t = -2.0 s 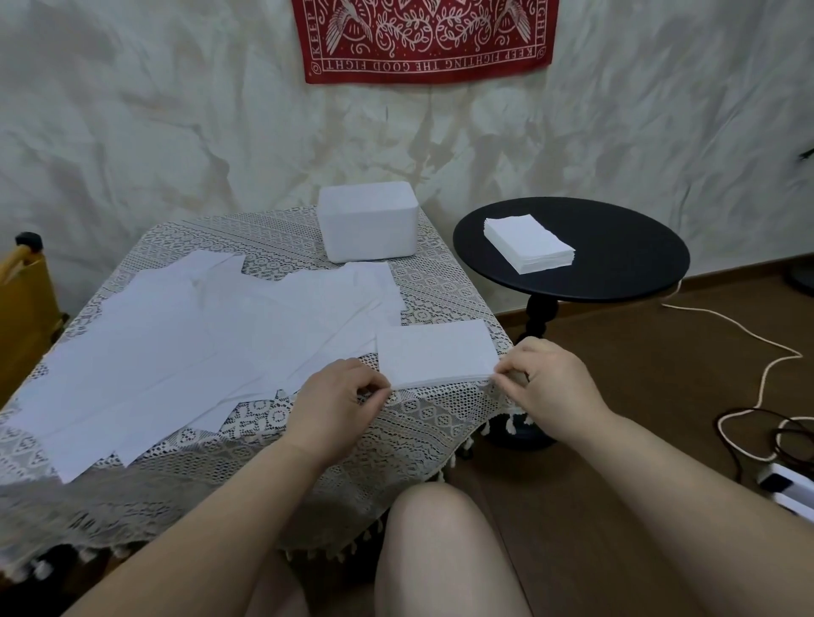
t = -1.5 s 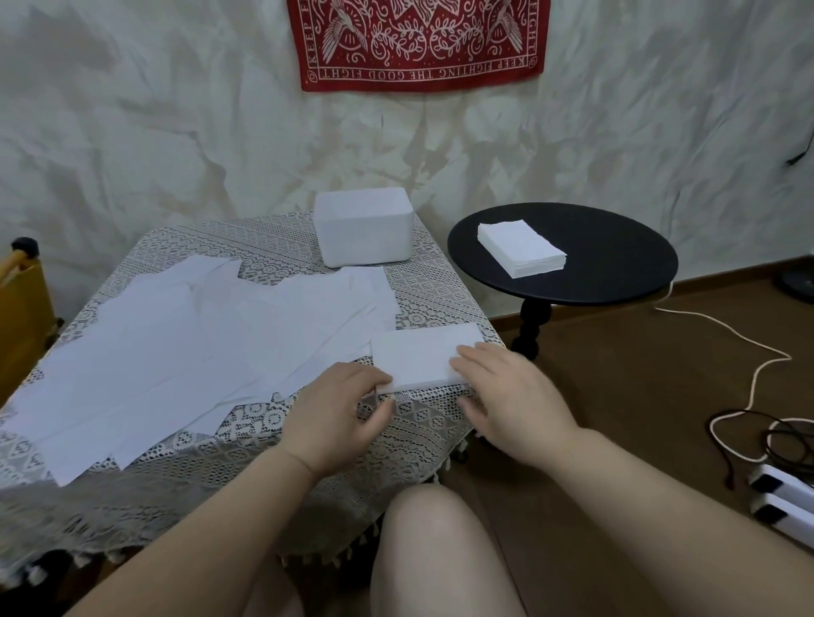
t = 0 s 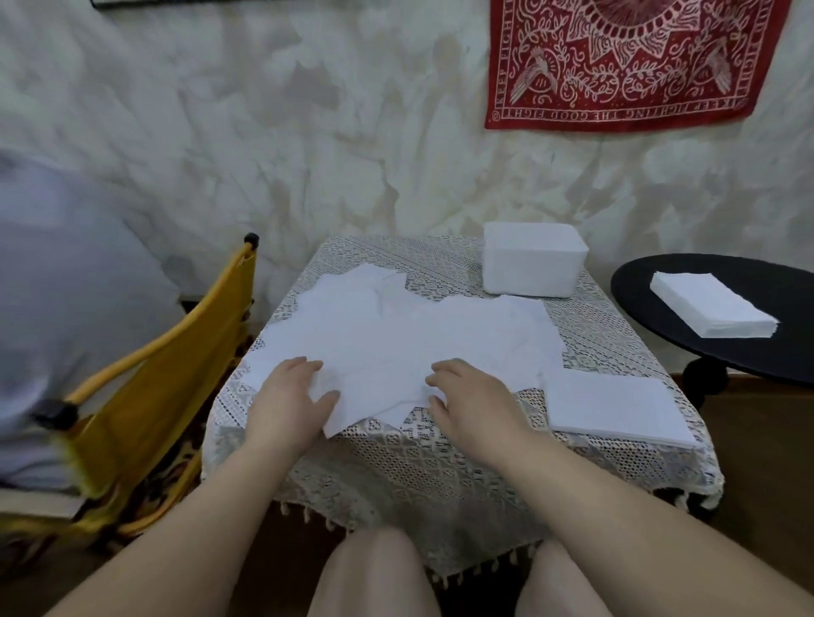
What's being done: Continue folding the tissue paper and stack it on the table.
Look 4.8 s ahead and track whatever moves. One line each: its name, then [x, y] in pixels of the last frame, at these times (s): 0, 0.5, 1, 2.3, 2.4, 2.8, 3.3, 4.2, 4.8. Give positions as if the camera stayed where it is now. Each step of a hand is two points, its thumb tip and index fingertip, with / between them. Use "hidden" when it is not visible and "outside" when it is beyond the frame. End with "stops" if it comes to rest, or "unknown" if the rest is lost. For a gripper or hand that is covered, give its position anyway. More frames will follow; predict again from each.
white tissue sheet: [375, 393] [366, 393] [393, 421] [477, 416] [473, 413] [460, 391] [543, 315] [606, 399] [608, 402]
left hand: [334, 384]/[316, 357] [317, 373]/[320, 374] [385, 452]/[387, 416] [438, 438]/[431, 426] [443, 440]/[437, 426] [424, 417]/[424, 410] [482, 327]/[490, 318] [568, 427]/[556, 401] [562, 422]/[552, 398]
right hand: [429, 386]/[423, 369] [416, 391]/[410, 369] [453, 427]/[443, 428] [489, 414]/[515, 419] [475, 443]/[501, 427] [495, 426]/[497, 431] [616, 335]/[608, 324] [678, 430]/[669, 421] [677, 437]/[678, 420]

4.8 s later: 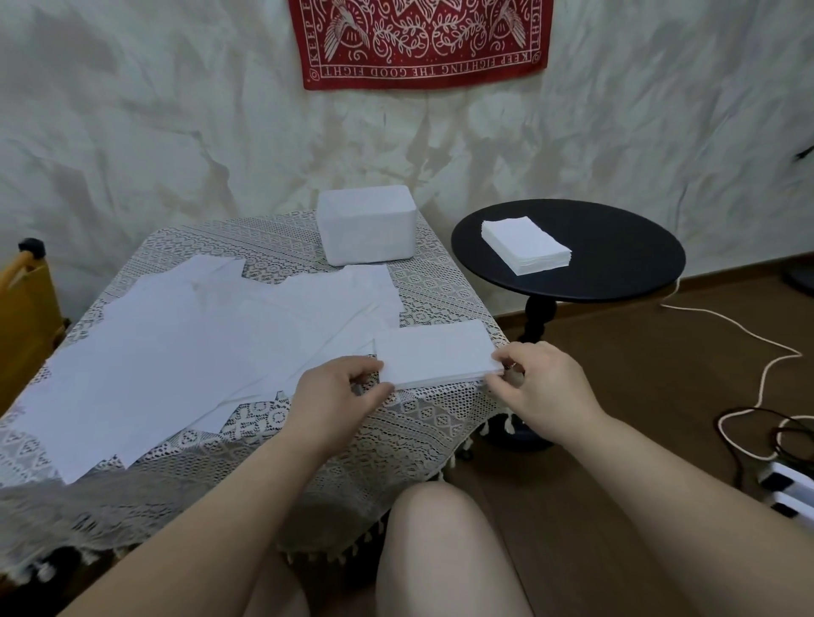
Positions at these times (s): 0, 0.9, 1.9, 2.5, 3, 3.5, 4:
white tissue sheet: hidden hidden [237, 359] [237, 359] [233, 357] [237, 361] [210, 383]
left hand: [388, 382]/[381, 361] [388, 390]/[389, 388] [250, 381]/[254, 366] [237, 392]/[222, 361] [213, 387]/[217, 381] [228, 410]/[229, 405] [164, 438]/[176, 420]
right hand: [487, 371]/[490, 355] [496, 384]/[499, 381] [353, 378]/[358, 366] [269, 373]/[279, 363] [273, 369]/[279, 366] [281, 377]/[276, 355] [255, 399]/[262, 370]

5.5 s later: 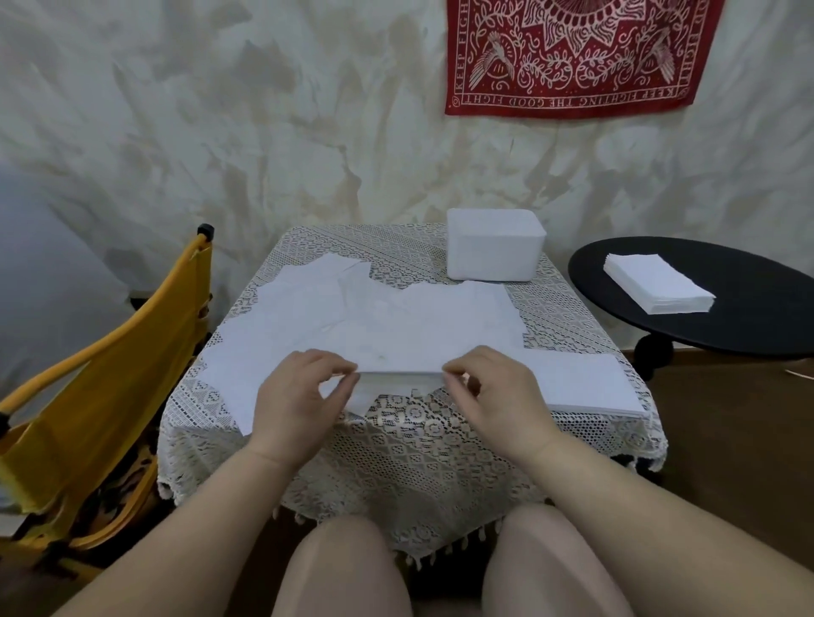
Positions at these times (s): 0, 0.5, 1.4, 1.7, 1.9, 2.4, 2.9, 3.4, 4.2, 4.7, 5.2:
white tissue sheet: [401, 352] [548, 287] [564, 376] [565, 377] [568, 377] [567, 377] [564, 377] [561, 376] [562, 376] [573, 379] [573, 379]
left hand: [356, 373]/[355, 372] [496, 312]/[502, 307] [525, 402]/[518, 382] [524, 403]/[518, 387] [527, 404]/[518, 387] [519, 403]/[517, 391] [521, 404]/[518, 396] [521, 401]/[516, 388] [518, 409]/[515, 408] [364, 371]/[373, 362] [363, 380]/[378, 366]
right hand: [445, 376]/[440, 374] [618, 302]/[613, 294] [624, 409]/[621, 403] [625, 415]/[627, 409] [618, 413]/[633, 399] [619, 407]/[632, 404] [624, 408]/[631, 414] [618, 414]/[620, 404] [608, 420]/[614, 415] [439, 376]/[441, 360] [421, 368]/[426, 370]

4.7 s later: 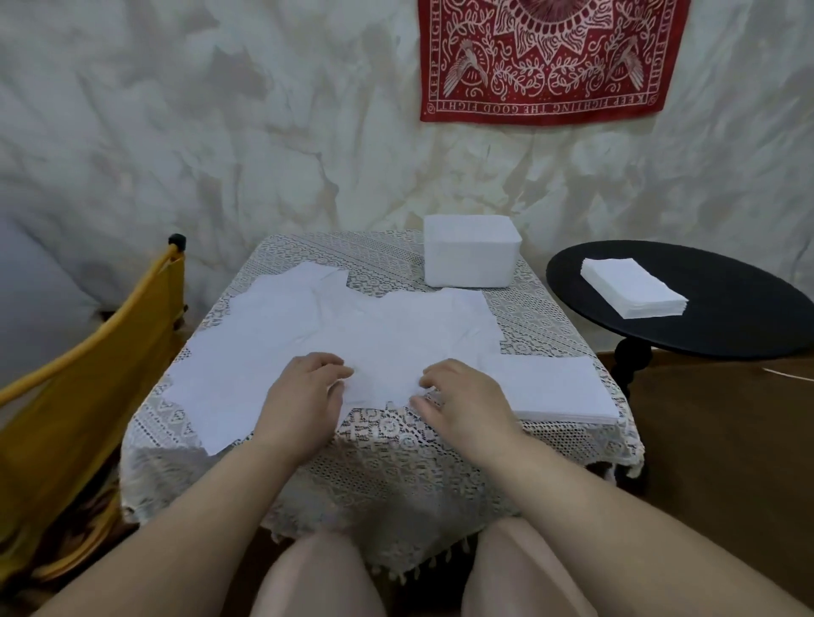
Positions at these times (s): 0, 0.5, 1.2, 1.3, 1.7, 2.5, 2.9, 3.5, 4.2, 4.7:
white tissue sheet: [371, 360] [370, 366] [359, 367] [358, 369] [358, 366] [366, 387] [370, 394] [363, 368] [545, 373] [541, 382]
left hand: [335, 384]/[345, 374] [335, 394]/[350, 378] [345, 393]/[335, 349] [344, 395]/[340, 358] [325, 391]/[329, 383] [326, 402]/[300, 347] [330, 437]/[342, 401] [312, 396]/[314, 397] [501, 389]/[505, 386] [505, 413]/[496, 384]
right hand: [411, 388]/[414, 370] [394, 380]/[400, 381] [397, 400]/[402, 408] [399, 405]/[404, 412] [384, 401]/[386, 391] [406, 431]/[411, 401] [399, 425]/[404, 400] [411, 379]/[406, 370] [609, 394]/[600, 383] [603, 415]/[598, 407]

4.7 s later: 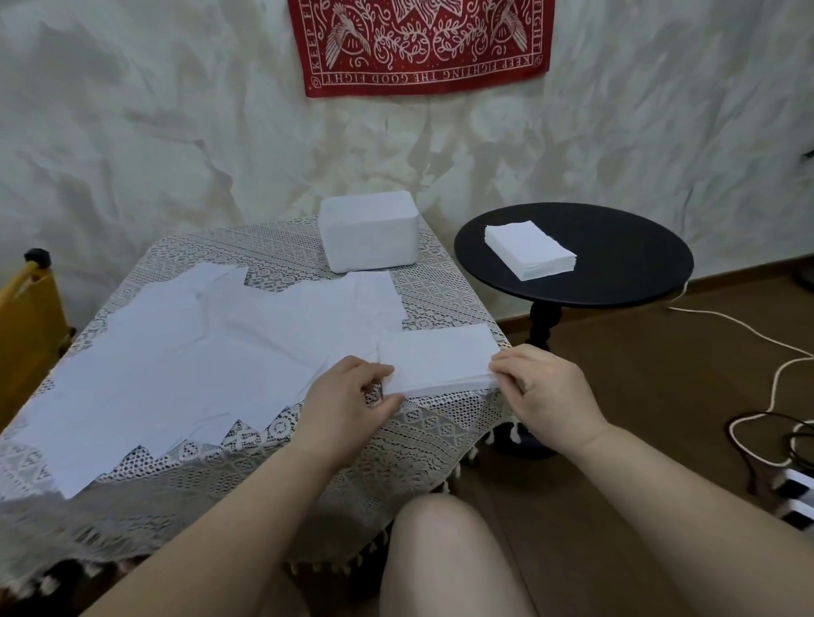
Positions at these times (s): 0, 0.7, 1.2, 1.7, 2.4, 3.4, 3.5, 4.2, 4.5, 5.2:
left hand: [402, 395]/[393, 366] [398, 395]/[391, 379] [401, 395]/[382, 381] [388, 372]/[376, 338] [385, 375]/[376, 334] [406, 391]/[385, 345] [407, 390]/[385, 344] [400, 383]/[384, 343] [306, 394]/[296, 369] [254, 419]/[258, 404]
right hand: [498, 380]/[492, 373] [499, 382]/[491, 376] [486, 384]/[505, 353] [483, 369]/[497, 350] [482, 364]/[496, 338] [478, 376]/[491, 356] [478, 379]/[489, 360] [466, 369]/[472, 357] [365, 388]/[375, 377] [262, 416]/[264, 419]

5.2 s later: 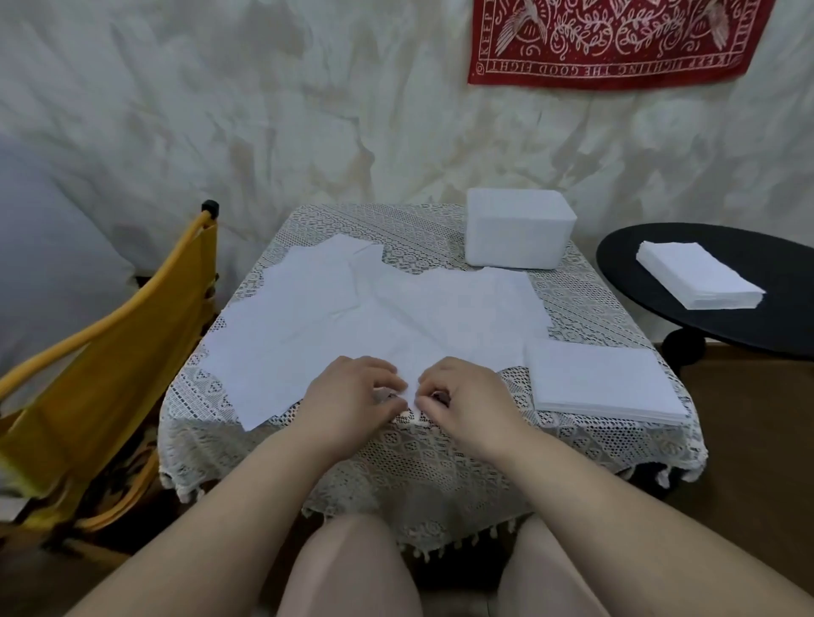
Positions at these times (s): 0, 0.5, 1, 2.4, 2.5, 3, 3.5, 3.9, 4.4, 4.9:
white tissue sheet: [390, 352] [392, 348] [411, 375] [404, 363] [405, 361] [364, 309] [393, 347] [415, 354] [511, 327] [570, 356]
left hand: [407, 396]/[408, 382] [418, 384]/[411, 381] [357, 375]/[359, 380] [351, 358]/[333, 325] [349, 352]/[330, 320] [312, 283]/[335, 242] [379, 293]/[382, 269] [397, 311]/[409, 306] [483, 280]/[497, 284] [538, 372]/[547, 371]
right hand: [416, 395]/[415, 398] [417, 394]/[411, 384] [470, 359]/[468, 371] [452, 367]/[470, 333] [450, 364]/[465, 334] [412, 325]/[418, 275] [426, 306]/[419, 274] [427, 324]/[426, 326] [598, 305]/[598, 307] [677, 379]/[658, 369]

